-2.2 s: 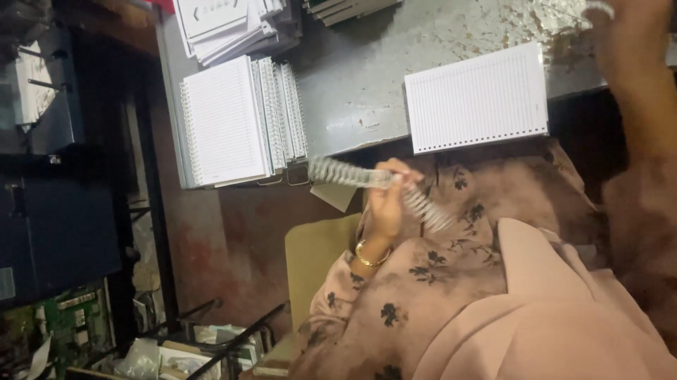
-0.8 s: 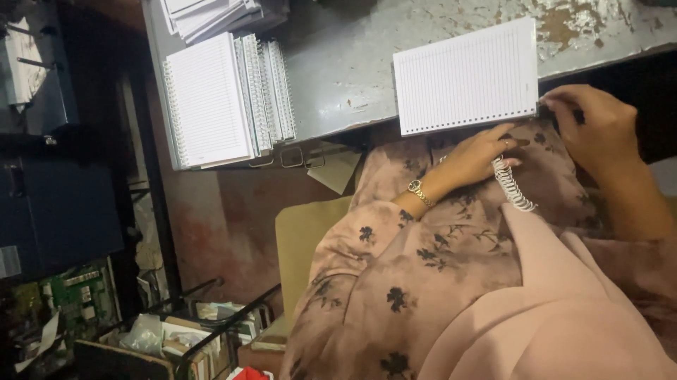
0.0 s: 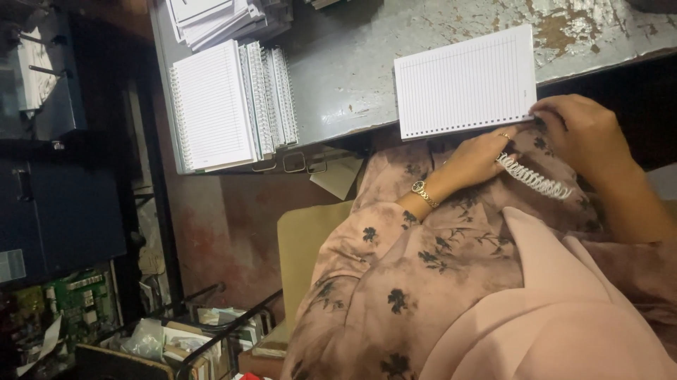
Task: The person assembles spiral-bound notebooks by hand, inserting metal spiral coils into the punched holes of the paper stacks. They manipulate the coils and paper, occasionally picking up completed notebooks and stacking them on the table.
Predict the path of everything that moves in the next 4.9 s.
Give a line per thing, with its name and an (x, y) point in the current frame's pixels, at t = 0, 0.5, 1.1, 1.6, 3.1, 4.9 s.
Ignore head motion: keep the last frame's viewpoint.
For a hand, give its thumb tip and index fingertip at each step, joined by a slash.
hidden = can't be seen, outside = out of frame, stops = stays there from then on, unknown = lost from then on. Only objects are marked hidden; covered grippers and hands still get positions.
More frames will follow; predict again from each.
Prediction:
white wire spiral coil: (502, 160) (501, 158) (501, 156) (502, 155) (401, 167) (336, 149)
hole-punched stack of lined paper: (465, 82) (466, 82) (465, 83) (466, 82) (434, 93) (467, 84)
left hand: (515, 158)/(522, 130) (519, 156)/(520, 131) (520, 154)/(526, 123) (517, 156)/(524, 124) (396, 166)/(405, 147) (331, 132)/(359, 136)
right hand: (541, 110)/(537, 109) (537, 111)/(534, 108) (538, 110)/(534, 108) (534, 109)/(532, 108) (405, 133)/(403, 134) (495, 66)/(486, 71)

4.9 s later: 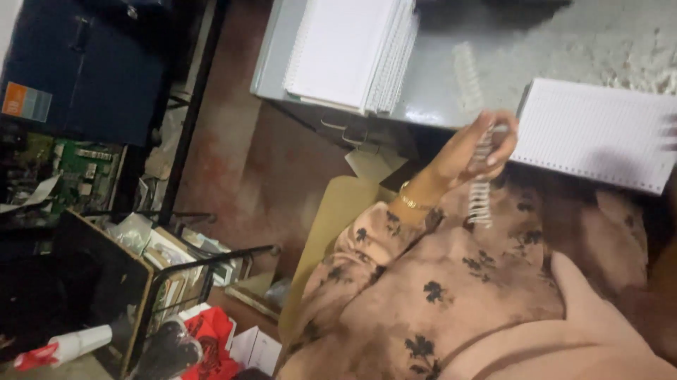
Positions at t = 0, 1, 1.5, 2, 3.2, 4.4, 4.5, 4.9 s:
white wire spiral coil: (482, 135) (546, 149) (571, 175) (583, 221) (562, 202) (577, 197) (579, 192) (577, 199)
hole-punched stack of lined paper: (598, 134) (620, 136) (620, 136) (620, 136) (593, 129) stops
left hand: (489, 115)/(518, 132) (569, 146)/(584, 138) (586, 194)/(599, 181) (511, 143)/(506, 155) (511, 154)/(505, 155) (510, 149)/(512, 159) (511, 149)/(512, 160) (513, 154)/(512, 163)
right hand: (639, 130)/(622, 130) (516, 211)/(508, 186) (494, 212)/(488, 206) (525, 186)/(527, 187) (524, 172)/(523, 172) (519, 168)/(524, 175) stops

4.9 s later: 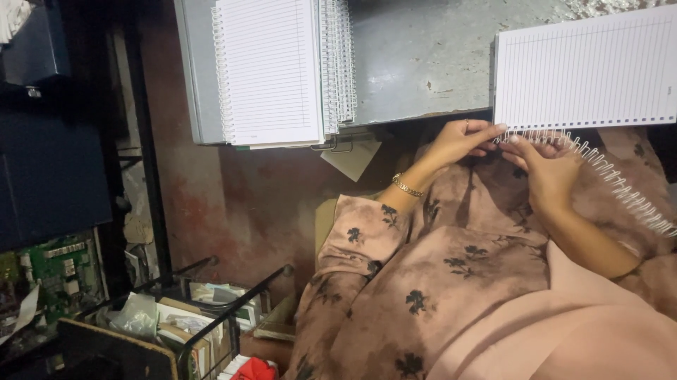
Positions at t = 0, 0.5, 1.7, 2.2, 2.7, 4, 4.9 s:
white wire spiral coil: (590, 156) (586, 145) (589, 153) (581, 158) (585, 151) (592, 145) (602, 132)
left hand: (504, 128)/(502, 132) (503, 128)/(504, 132) (505, 127)/(505, 132) (505, 127)/(505, 132) (503, 127)/(497, 128) (512, 123)/(504, 138) (543, 124)/(540, 138)
right hand: (512, 136)/(518, 147) (516, 136)/(518, 140) (510, 131)/(507, 139) (509, 138)/(502, 143) (513, 134)/(508, 136) (522, 131)/(510, 136) (545, 128)/(540, 136)

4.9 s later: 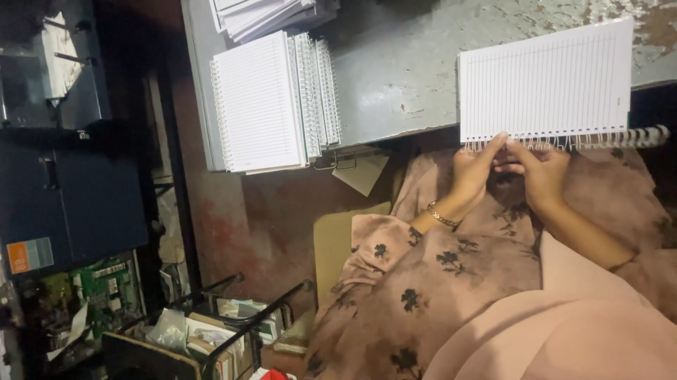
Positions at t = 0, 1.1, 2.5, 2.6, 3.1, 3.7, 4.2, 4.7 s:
white wire spiral coil: (561, 141) (560, 146) (551, 144) (551, 143) (551, 147) (553, 142) (547, 143) (553, 143)
left hand: (504, 137)/(504, 151) (507, 146)/(506, 152) (528, 144)/(526, 148) (529, 144)/(527, 149) (531, 143)/(526, 150) (537, 146)/(534, 151) (537, 145)/(534, 151) (543, 146)/(540, 150)
right hand: (508, 141)/(507, 148) (513, 146)/(515, 162) (536, 148)/(534, 152) (536, 149)/(535, 152) (539, 145)/(536, 158) (556, 144)/(555, 170) (550, 148)/(548, 167) (566, 137)/(557, 156)

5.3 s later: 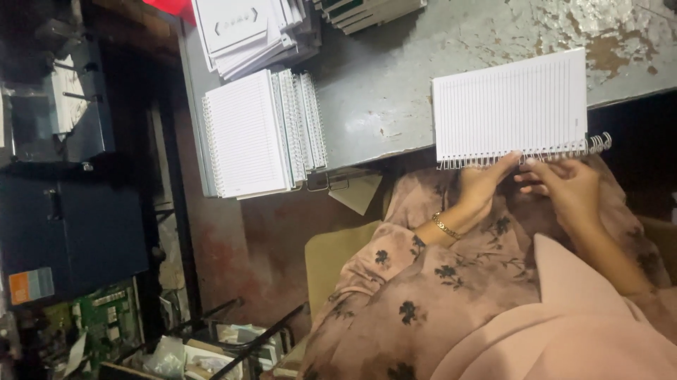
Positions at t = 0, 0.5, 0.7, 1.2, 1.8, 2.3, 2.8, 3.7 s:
left hand: (517, 156)/(513, 162) (516, 158)/(515, 156) (515, 157)/(515, 157) (520, 156)/(510, 173) (521, 154)/(510, 172) (534, 156)/(528, 162) (535, 157)/(532, 163) (549, 152)/(545, 157)
right hand: (530, 160)/(532, 164) (530, 157)/(529, 163) (528, 156)/(526, 168) (529, 152)/(526, 168) (535, 154)/(527, 166) (545, 155)/(543, 166) (542, 155)/(538, 168) (555, 147)/(551, 164)

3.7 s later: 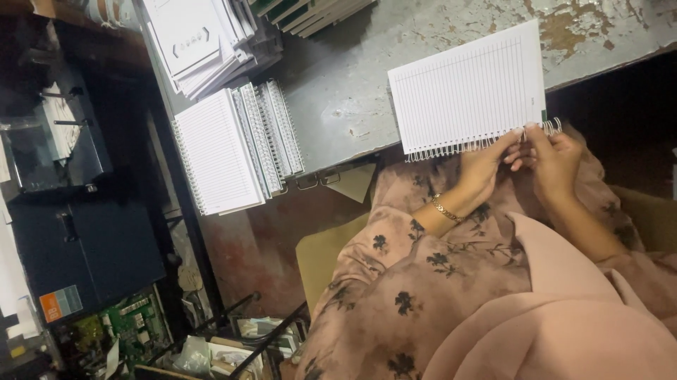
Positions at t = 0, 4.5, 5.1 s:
hole-punched stack of lined paper: (468, 89) (451, 86) (451, 86)
left hand: (518, 134)/(516, 139) outside/(61, 260) (208, 276)/(229, 274)

